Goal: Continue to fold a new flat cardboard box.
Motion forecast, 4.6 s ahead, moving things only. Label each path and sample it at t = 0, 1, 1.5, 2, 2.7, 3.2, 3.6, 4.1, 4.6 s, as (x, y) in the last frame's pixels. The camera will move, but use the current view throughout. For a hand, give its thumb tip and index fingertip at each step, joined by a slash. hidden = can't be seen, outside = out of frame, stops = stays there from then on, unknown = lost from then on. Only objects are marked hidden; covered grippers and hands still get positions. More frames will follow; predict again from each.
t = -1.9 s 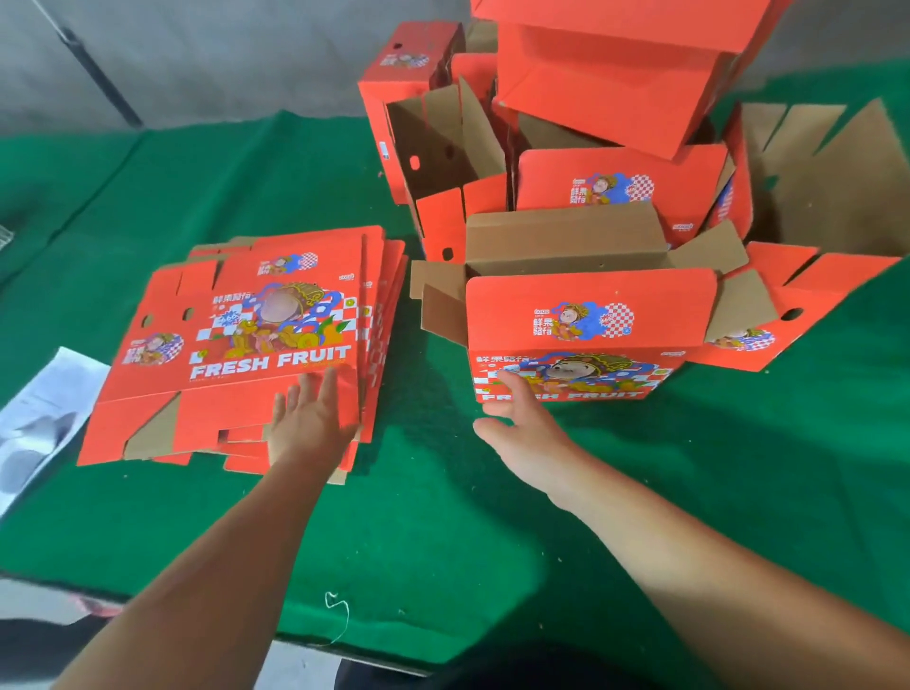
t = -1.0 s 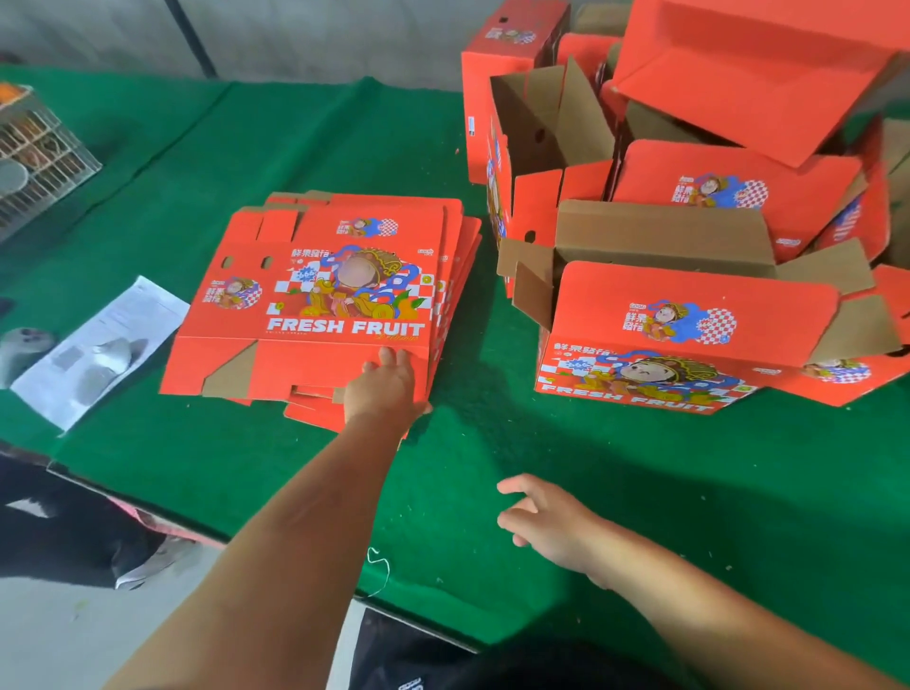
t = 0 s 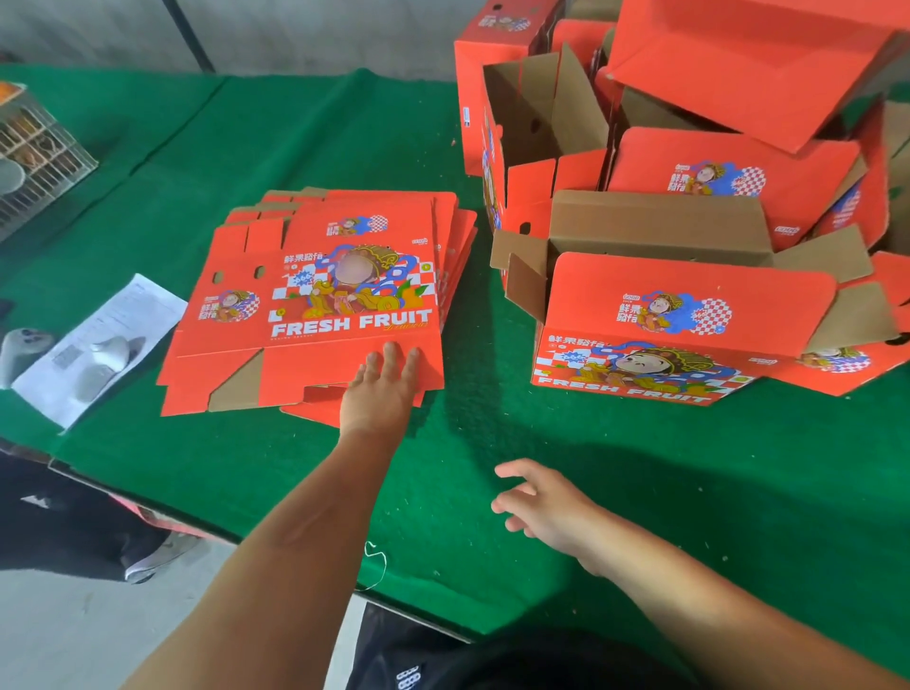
red Fresh Fruit cardboard box: (316, 302) (458, 274) (619, 326) (658, 311) (696, 367) (715, 380) (714, 415) (705, 409) (700, 406)
left hand: (391, 392)/(410, 340) (488, 393)/(482, 392) (606, 293)/(645, 314) (508, 246)/(527, 228) (550, 358)/(503, 298) (586, 442)/(575, 373) (547, 457)/(524, 334) (543, 358)/(489, 303) (531, 388)/(573, 351)
right hand: (498, 498)/(495, 468) (592, 317)/(594, 291) (655, 340)/(653, 280) (768, 355)/(745, 353) (765, 427)/(766, 387) (789, 429)/(798, 388) (872, 456)/(836, 443) (877, 449)/(860, 499) (851, 422)/(901, 340)

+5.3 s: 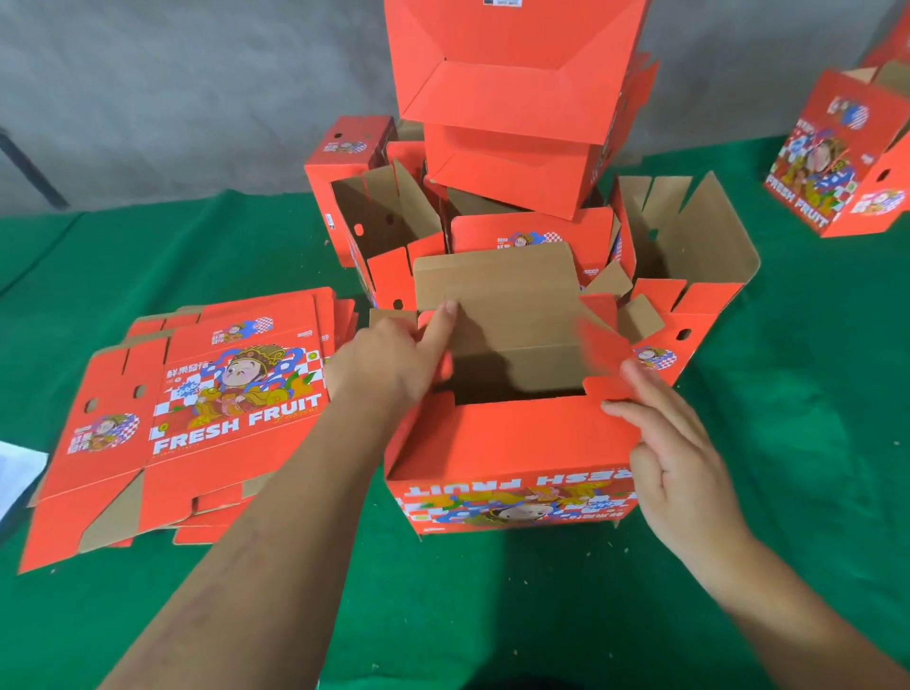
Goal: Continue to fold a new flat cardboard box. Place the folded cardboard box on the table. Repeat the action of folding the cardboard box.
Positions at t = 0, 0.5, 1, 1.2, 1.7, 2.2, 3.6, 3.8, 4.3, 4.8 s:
red Fresh Fruit cardboard box: (515, 434) (527, 474) (528, 473) (527, 472) (555, 438) (542, 240) (515, 202) stops
red Fresh Fruit cardboard box: (192, 420) (192, 420) (192, 420) (192, 420) (192, 420) (192, 420) (192, 420) (192, 420) (201, 413) (221, 412)
left hand: (451, 309)/(418, 355) (500, 435)/(464, 389) (449, 392)/(436, 389) (438, 408)/(404, 385) (415, 374)/(433, 369) (247, 59)/(368, 136) (462, 360)/(462, 374) (435, 398)/(445, 388) (288, 509)/(292, 496) (92, 495)/(22, 502)
right hand: (648, 444)/(604, 410) (620, 411)/(614, 369) (566, 423)/(596, 379) (562, 434)/(612, 357) (636, 364)/(618, 337) (677, 131)/(704, 56) (482, 377)/(487, 321) (437, 420)/(428, 373) (320, 484)/(320, 452) (301, 455)/(324, 441)

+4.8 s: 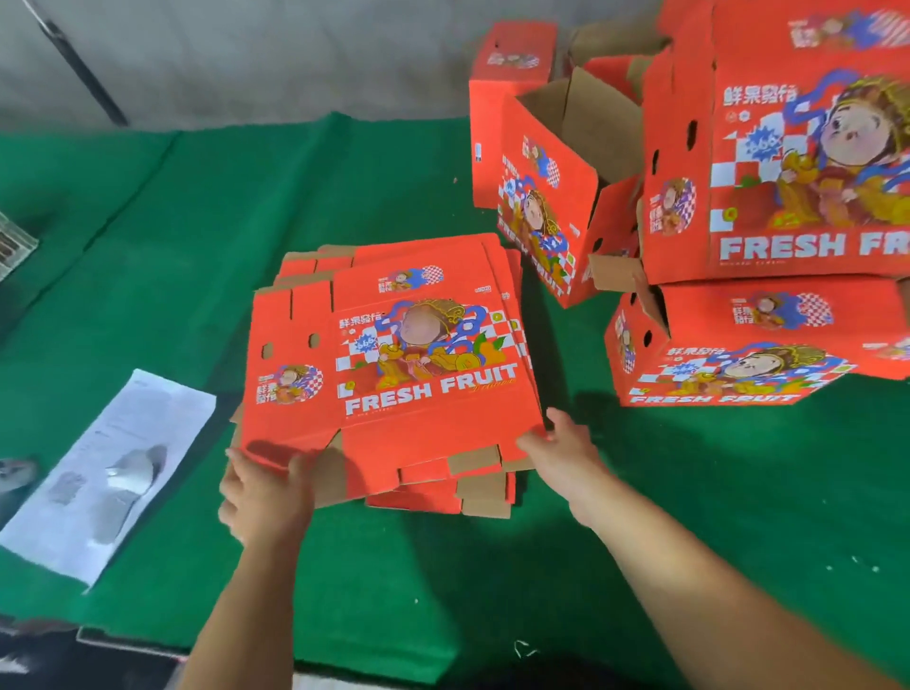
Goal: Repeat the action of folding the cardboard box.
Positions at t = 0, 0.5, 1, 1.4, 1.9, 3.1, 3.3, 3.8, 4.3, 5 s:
red Fresh Fruit cardboard box: (391, 370) (419, 372) (523, 383) (621, 442) (748, 437) (835, 468) (771, 449) (751, 446) stops
left hand: (303, 454)/(230, 453) (311, 456)/(268, 472) (501, 538)/(497, 502) (648, 593)/(681, 515) (906, 530)/(874, 494) (725, 453)/(647, 400) (700, 485)/(634, 428) (644, 486)/(660, 462) (702, 524)/(658, 426) (678, 433)/(611, 385)
right hand: (521, 433)/(531, 418) (552, 421)/(574, 414) (707, 443)/(716, 409) outside outside outside outside outside outside outside

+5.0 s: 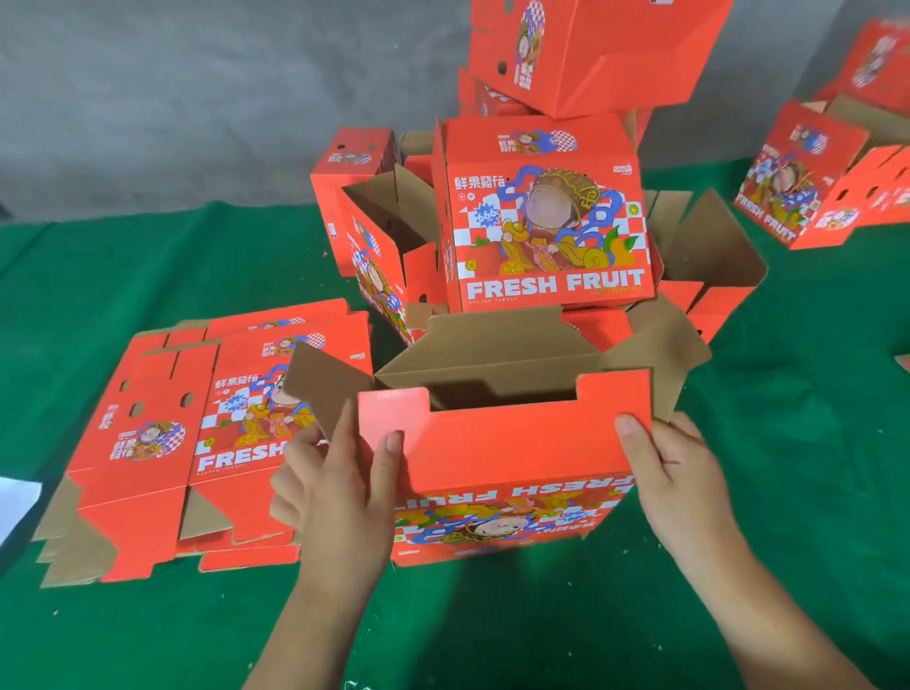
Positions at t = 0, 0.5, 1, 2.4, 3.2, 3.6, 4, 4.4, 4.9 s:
red Fresh Fruit cardboard box: (505, 441) (510, 441) (504, 443) (534, 499) (625, 418) (657, 350) (638, 301) (665, 129) (731, 157)
left hand: (393, 431)/(362, 403) (394, 438)/(404, 406) (447, 386)/(418, 318) (358, 389)/(365, 373) (563, 463)/(536, 352) (581, 289)/(501, 271) (679, 316)/(602, 296) (764, 204)/(675, 153) (730, 272)/(720, 262)
right hand: (629, 424)/(610, 445) (606, 432)/(666, 356) (617, 458)/(592, 406) (663, 422)/(639, 434) (719, 385)/(753, 329) (795, 279)/(845, 200) (778, 233)/(802, 165) (735, 252)/(833, 135) (737, 271)/(762, 223)

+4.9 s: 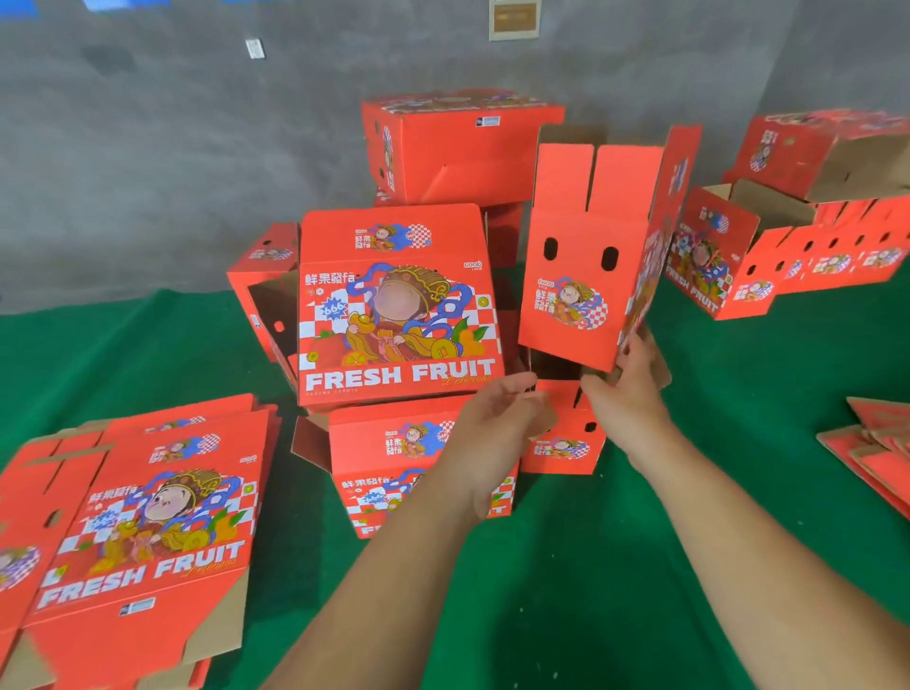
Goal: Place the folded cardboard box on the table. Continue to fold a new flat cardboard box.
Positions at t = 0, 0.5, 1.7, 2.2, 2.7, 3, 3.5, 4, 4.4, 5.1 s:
red Fresh Fruit cardboard box: (604, 253) (634, 271) stops
red Fresh Fruit cardboard box: (121, 548) (121, 548) (204, 518) (272, 462) (382, 409) (393, 426) (386, 436) stops
left hand: (543, 394)/(542, 381) (434, 463)/(444, 458) (167, 620)/(133, 537) (196, 561)/(190, 489) (364, 531)/(343, 460) (406, 515)/(376, 438) (372, 540)/(380, 548) (437, 593)/(393, 526) (448, 683)/(383, 589) (150, 677)/(182, 665)
right hand: (585, 378)/(608, 328) (426, 499)/(421, 440) (238, 533)/(219, 528) (225, 489)/(218, 453) (354, 472)/(340, 449) (385, 422)/(398, 447) (404, 407)/(430, 442) (409, 467)/(399, 445) (392, 471)/(384, 464) (362, 530)/(356, 497)

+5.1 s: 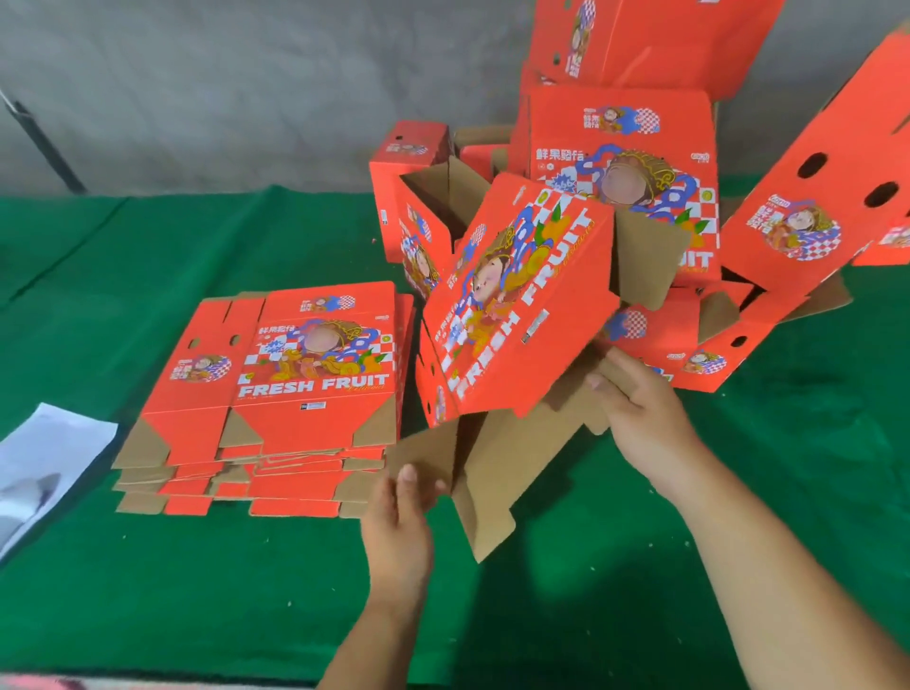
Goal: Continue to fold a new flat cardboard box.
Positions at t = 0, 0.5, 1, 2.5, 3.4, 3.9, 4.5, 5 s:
red Fresh Fruit cardboard box: (526, 334) (500, 339) (499, 354) (482, 370) (559, 443) (589, 411) (541, 394) (557, 402)
left hand: (406, 466)/(425, 464) (338, 437)/(332, 433) (417, 467)/(419, 467) (332, 343)/(332, 363) (445, 346)/(447, 328) (500, 433)/(510, 431) (469, 441)/(473, 419) (468, 382)/(443, 346)
right hand: (593, 375)/(582, 349) (578, 401)/(578, 351) (586, 421)/(571, 413) (650, 302)/(636, 317) (706, 337)/(687, 359) (711, 350)/(700, 365) (665, 344)/(675, 316) (642, 383)/(681, 343)

